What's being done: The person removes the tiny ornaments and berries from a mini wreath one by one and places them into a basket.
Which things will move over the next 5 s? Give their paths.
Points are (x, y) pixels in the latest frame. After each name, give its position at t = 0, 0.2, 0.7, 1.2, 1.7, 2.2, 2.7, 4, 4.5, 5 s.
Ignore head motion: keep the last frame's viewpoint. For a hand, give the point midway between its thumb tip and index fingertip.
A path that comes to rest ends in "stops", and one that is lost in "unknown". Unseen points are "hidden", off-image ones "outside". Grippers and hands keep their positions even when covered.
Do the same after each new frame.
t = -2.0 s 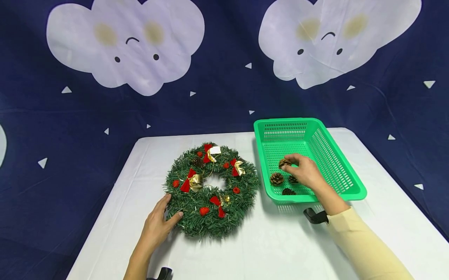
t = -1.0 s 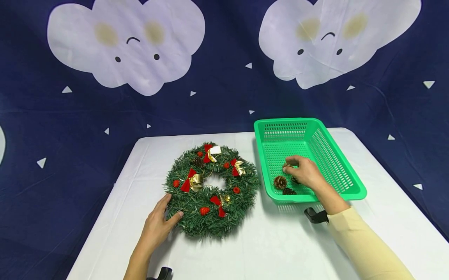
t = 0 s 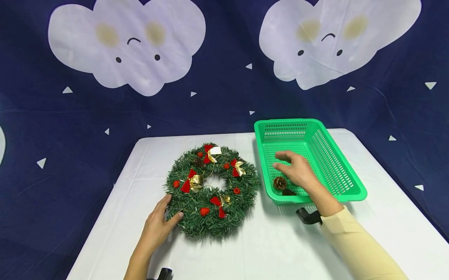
right hand: (275, 159) (272, 158) (262, 155) (253, 153) (245, 152) (236, 152) (229, 152) (215, 153) (207, 156) (202, 156)

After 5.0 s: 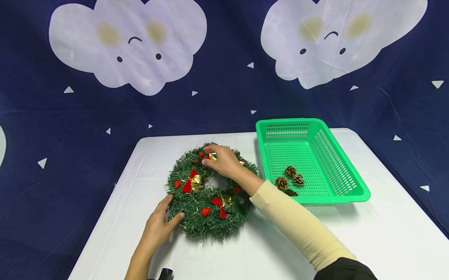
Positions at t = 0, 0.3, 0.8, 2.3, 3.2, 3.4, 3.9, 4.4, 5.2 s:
right hand: (203, 155) (200, 154) (196, 153) (193, 151) (195, 155) (196, 156) (197, 161) stops

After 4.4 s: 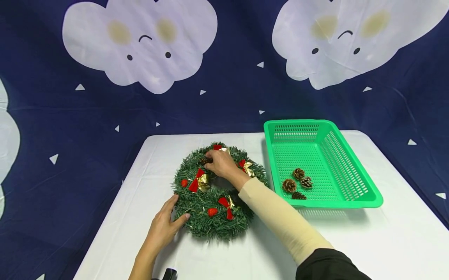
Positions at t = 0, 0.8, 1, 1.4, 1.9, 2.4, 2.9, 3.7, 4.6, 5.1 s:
brown pine cone: (205, 161) (206, 161) (206, 161) (205, 159) (206, 155) (206, 151) (208, 147) (220, 143) (240, 140) (249, 141)
right hand: (205, 161) (206, 162) (206, 162) (205, 160) (205, 155) (206, 149) (209, 146) (221, 142) (242, 140) (251, 141)

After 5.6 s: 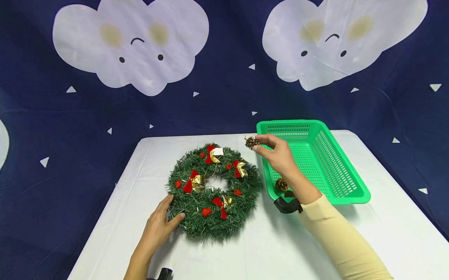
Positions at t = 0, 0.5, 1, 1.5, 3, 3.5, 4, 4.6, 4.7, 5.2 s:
brown pine cone: (252, 143) (259, 148) (268, 153) (276, 158) (289, 172) (291, 176) stops
right hand: (254, 142) (263, 147) (272, 152) (279, 158) (292, 169) (293, 165) (284, 164) (273, 167) (271, 168) (260, 170)

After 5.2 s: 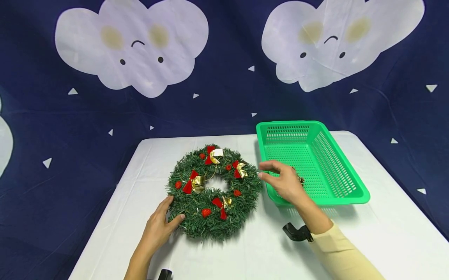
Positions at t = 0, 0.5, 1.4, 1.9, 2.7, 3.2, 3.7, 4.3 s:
right hand: (259, 170) (252, 173) (241, 176) (234, 179) (233, 187) (235, 191) (236, 193) (237, 194)

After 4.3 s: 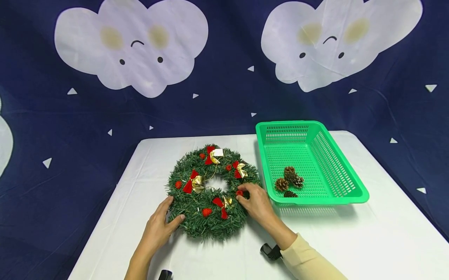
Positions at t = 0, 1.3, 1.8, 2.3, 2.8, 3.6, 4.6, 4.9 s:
small red ornament: (239, 193) (235, 187) (237, 182) (246, 172) (256, 168) (269, 165) (279, 164) (281, 163)
right hand: (237, 194) (233, 187) (234, 182) (244, 172) (254, 169) (268, 165) (277, 164) (280, 163)

